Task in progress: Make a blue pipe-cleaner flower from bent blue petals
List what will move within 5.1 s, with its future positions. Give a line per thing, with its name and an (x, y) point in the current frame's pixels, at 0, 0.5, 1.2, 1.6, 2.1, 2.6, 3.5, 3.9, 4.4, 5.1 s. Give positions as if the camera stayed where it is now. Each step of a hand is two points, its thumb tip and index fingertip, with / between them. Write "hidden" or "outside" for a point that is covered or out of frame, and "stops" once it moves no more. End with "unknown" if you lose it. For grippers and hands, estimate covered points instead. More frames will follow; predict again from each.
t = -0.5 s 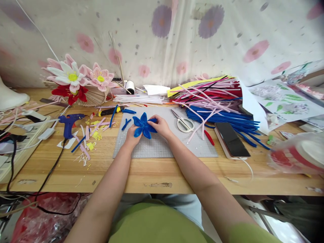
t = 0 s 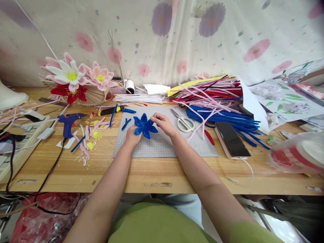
blue pipe-cleaner flower petals: (145, 126) (146, 126) (148, 130) (152, 132) (141, 121) (141, 122) (137, 121) (136, 119) stops
left hand: (141, 129)/(142, 132) (143, 130)/(144, 134) (146, 132)/(144, 137) (151, 133)/(148, 139) (138, 126)/(141, 130) (137, 127)/(138, 129) (135, 127)/(137, 128) (135, 126)/(138, 128) (135, 125)/(135, 126) (134, 125)/(134, 127)
right hand: (150, 118)/(155, 122) (153, 113)/(157, 119) (148, 121)/(152, 122) (152, 115)/(147, 119) (160, 107)/(155, 107) (149, 115)/(153, 121) (141, 124)/(143, 130) (142, 124)/(146, 128) (135, 127)/(136, 137) (135, 125)/(136, 128)

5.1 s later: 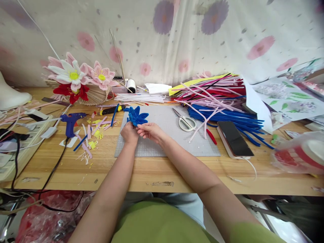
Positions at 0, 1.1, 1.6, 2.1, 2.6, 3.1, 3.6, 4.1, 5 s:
blue pipe-cleaner flower petals: (137, 117) hidden (148, 111) (150, 113) (147, 112) stops
short Y-shaped blue pipe-cleaner scrap: (126, 122) (126, 122) (126, 122) (126, 122) (126, 122) (126, 122) (126, 122) (126, 122) (116, 120)
right hand: (137, 125)/(137, 128) (165, 120)/(164, 121) (165, 120)/(164, 121) (165, 120)/(164, 121) (166, 120)/(164, 121) (171, 117)/(170, 116) (175, 119)/(173, 116) (175, 118)/(174, 116) (172, 120)/(171, 117)

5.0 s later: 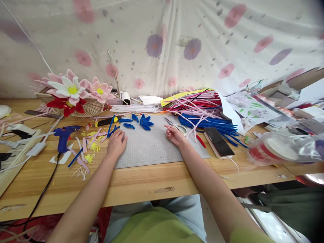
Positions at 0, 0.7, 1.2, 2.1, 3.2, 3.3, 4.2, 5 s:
blue pipe cleaner: hidden hidden hidden hidden (149, 117) (149, 117) (150, 134) (151, 132)
left hand: (127, 136)/(127, 133) (112, 133)/(107, 126) (118, 133)/(116, 127) (117, 133)/(116, 130) (141, 139)/(141, 140) (146, 139)/(145, 141) (148, 142)/(152, 145) (152, 144)/(152, 146)
right hand: (167, 128)/(166, 126) (145, 135)/(141, 133) (155, 133)/(152, 133) (179, 119)/(177, 116) (153, 111)/(152, 118) (153, 110)/(151, 119) (152, 109)/(150, 120) (156, 109)/(153, 120)

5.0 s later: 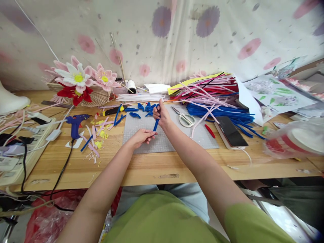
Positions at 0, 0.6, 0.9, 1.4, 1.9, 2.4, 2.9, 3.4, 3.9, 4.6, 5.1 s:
blue pipe cleaner: (157, 121) (152, 119) (155, 117) (157, 120) (153, 120) (155, 122) (154, 123) (152, 125) (146, 124) stops
left hand: (157, 133)/(158, 135) (150, 133)/(150, 136) (149, 129)/(150, 132) (152, 131)/(153, 133) (146, 132)/(146, 134) (149, 135)/(149, 138) (151, 136)/(149, 140) (148, 137)/(146, 141) (136, 128)/(137, 125) (135, 123)/(136, 118) (159, 121)/(160, 121)
right hand: (162, 96)/(159, 109) (163, 107)/(158, 109) (163, 108)/(156, 108) (162, 108)/(161, 111) (160, 110)/(157, 108) (160, 111)/(159, 111) (159, 110)/(160, 110) (158, 112)/(158, 113) (181, 112)/(178, 110) (186, 110)/(183, 109) (163, 120)/(159, 119)

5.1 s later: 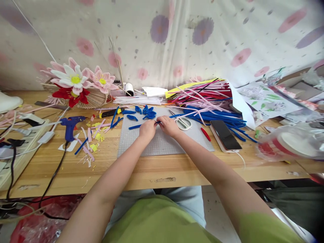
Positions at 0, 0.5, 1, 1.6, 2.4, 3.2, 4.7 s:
blue pipe cleaner: (177, 116) (161, 119) (160, 124) (139, 124) (145, 126) (147, 121) (144, 123)
blue pipe cleaner: hidden (161, 121) (160, 126) (140, 126) (145, 129) (148, 133) (148, 133)
left hand: (157, 124)/(157, 124) (134, 127)/(136, 129) (129, 128)/(131, 128) (110, 126)/(112, 127) (124, 129)/(125, 128) (133, 127)/(133, 116) unknown
right hand: (160, 123)/(156, 122) (188, 116)/(185, 115) (197, 118)/(193, 115) (197, 116)/(192, 115) (163, 126)/(160, 125) (163, 123)/(162, 124) (153, 121)/(151, 117)

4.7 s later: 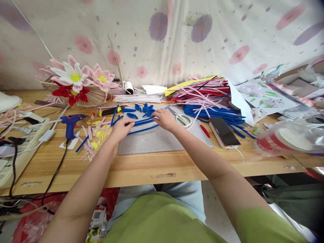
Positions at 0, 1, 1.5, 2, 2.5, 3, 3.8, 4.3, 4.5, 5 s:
blue pipe cleaner: (144, 120) (143, 113) (142, 114) (142, 115) (148, 123) (148, 125) (150, 127) (152, 126) (150, 124) (144, 118)
right hand: (153, 119)/(151, 115) (146, 108)/(148, 113) (145, 110)/(148, 114) (143, 112)/(147, 115) (149, 122)/(143, 116) (149, 112)/(147, 112) (151, 108)/(150, 111) (154, 108)/(153, 111) (155, 105)/(154, 108) (163, 111)/(162, 110)

